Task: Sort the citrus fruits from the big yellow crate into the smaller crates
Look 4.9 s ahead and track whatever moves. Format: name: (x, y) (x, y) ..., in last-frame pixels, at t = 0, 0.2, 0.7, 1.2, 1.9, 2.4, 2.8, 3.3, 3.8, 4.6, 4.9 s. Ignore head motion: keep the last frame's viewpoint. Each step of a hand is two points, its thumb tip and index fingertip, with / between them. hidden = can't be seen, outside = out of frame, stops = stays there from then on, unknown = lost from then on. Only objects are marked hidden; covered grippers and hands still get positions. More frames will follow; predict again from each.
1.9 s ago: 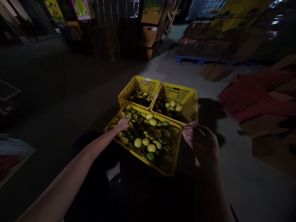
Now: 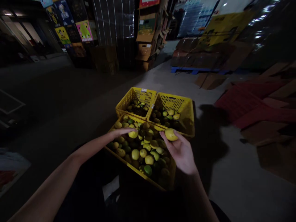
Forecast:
large yellow lemon: hidden (134, 127) (133, 131) (140, 126) (134, 127) (135, 131) (138, 129) (151, 124) (147, 124) (144, 132) (143, 135)
small yellow lemon: (171, 134) (167, 133) (162, 144) (158, 136) hidden hidden (136, 117) (137, 118) (135, 117) (128, 128) (128, 129)
right hand: (174, 131)/(175, 130) (171, 129)/(167, 130) (169, 134)/(160, 138) (162, 136)/(162, 134) unknown

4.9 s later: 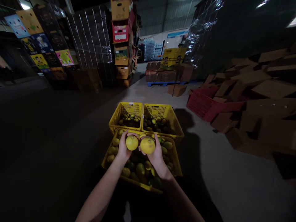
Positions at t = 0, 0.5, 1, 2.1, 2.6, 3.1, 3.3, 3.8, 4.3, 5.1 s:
large yellow lemon: (148, 146) (145, 138) (152, 142) (167, 144) (179, 154) (141, 199) hidden hidden hidden hidden
small yellow lemon: (132, 142) (130, 136) (129, 139) hidden (130, 121) hidden hidden hidden hidden hidden
left hand: (129, 130)/(134, 135) (127, 132)/(132, 132) (129, 131)/(132, 129) (140, 150)/(142, 149) (120, 132)/(121, 131) (125, 133)/(128, 133) (123, 134)/(125, 134) (118, 137)/(119, 138) (115, 157)/(115, 149) (122, 151)/(120, 147)
right hand: (154, 133)/(143, 138) (151, 132)/(144, 134) (157, 132)/(149, 134) (170, 136)/(165, 135) (181, 145)/(174, 144) (148, 181)/(143, 180) unknown

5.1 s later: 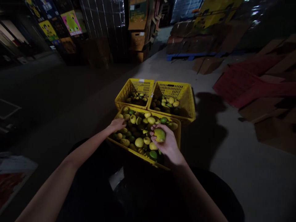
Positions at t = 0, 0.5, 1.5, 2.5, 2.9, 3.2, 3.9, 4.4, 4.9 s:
small green-yellow lemon: (160, 134) (163, 133) (161, 122) (156, 111) (163, 110) (162, 109) (157, 108) (152, 111) (156, 110)
large pale yellow lemon: hidden hidden (135, 111) (141, 105) stops
left hand: (125, 125)/(123, 122) (123, 126)/(120, 121) (129, 106)/(140, 112) (142, 106)/(141, 100) (147, 116)/(140, 100) (147, 117)/(140, 101) (141, 113)/(138, 101) (141, 108)/(141, 106) (137, 108)/(140, 103)
right hand: (157, 124)/(158, 125) (161, 123)/(162, 124) (167, 114)/(158, 119) (159, 112)/(157, 111) (156, 115)/(165, 109) (156, 115)/(166, 106) (158, 113)/(163, 105) (153, 113)/(154, 109) (160, 111)/(160, 107)

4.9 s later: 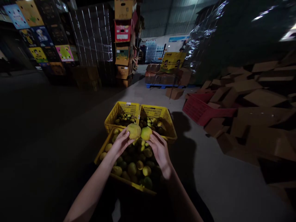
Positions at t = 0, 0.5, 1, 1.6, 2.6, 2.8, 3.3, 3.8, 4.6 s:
small green-yellow lemon: (146, 133) (143, 140) (141, 133) hidden (123, 135) (124, 135) (129, 132) (126, 136) (121, 138)
large pale yellow lemon: (134, 131) (130, 139) (133, 142) (129, 147) (134, 140) (136, 139) (140, 135) (138, 137) (143, 147)
left hand: (131, 132)/(132, 127) (127, 131)/(134, 133) (129, 135)/(135, 133) (130, 135)/(132, 135) (122, 128)/(126, 127) (122, 127)/(128, 128) (126, 127)/(131, 128) (125, 128)/(130, 133) (120, 129)/(126, 132)
right hand: (150, 135)/(149, 131) (147, 135)/(144, 135) (142, 137)/(142, 129) (128, 154)/(129, 137) (130, 148)/(138, 136) (132, 147)/(139, 134) (140, 140)/(147, 134) (143, 137)/(144, 133) (146, 135)/(141, 138)

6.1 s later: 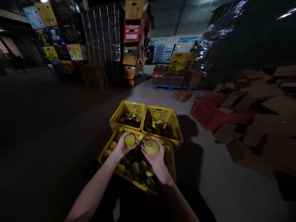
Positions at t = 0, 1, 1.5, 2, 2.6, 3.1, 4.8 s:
small green-yellow lemon: (130, 140) (126, 122) hidden hidden hidden hidden hidden
large pale yellow lemon: (152, 148) (164, 149) (134, 171) (139, 160) hidden hidden hidden
left hand: (132, 131)/(135, 136) (117, 126)/(120, 127) (119, 137)/(121, 136) (116, 135)/(118, 133) (114, 135)/(117, 134) (123, 147)/(123, 145) (131, 137)/(130, 137)
right hand: (155, 137)/(149, 139) (168, 142)/(165, 141) (133, 164)/(132, 164) (145, 150)/(140, 153) (161, 145)/(157, 140) (159, 143)/(158, 140) (165, 140)/(158, 139)

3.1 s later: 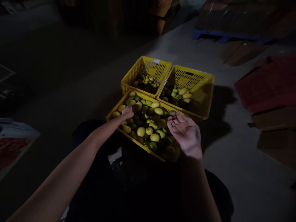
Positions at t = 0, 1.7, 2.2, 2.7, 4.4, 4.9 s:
large round yellow-green lemon: hidden (180, 121) (188, 118) (180, 124) (170, 111) (173, 113)
medium yellow lemon: hidden hidden hidden (150, 94) (154, 101) (157, 97)
left hand: (133, 112)/(133, 110) (144, 104)/(142, 104) (145, 107)/(141, 104) (147, 94)/(148, 97) (159, 113)/(159, 94) (156, 100)/(155, 95)
right hand: (180, 116)/(180, 113) (191, 114)/(180, 112) (197, 113)/(186, 110) (189, 119)/(177, 116) (159, 114)/(177, 104) (180, 109)/(176, 106)

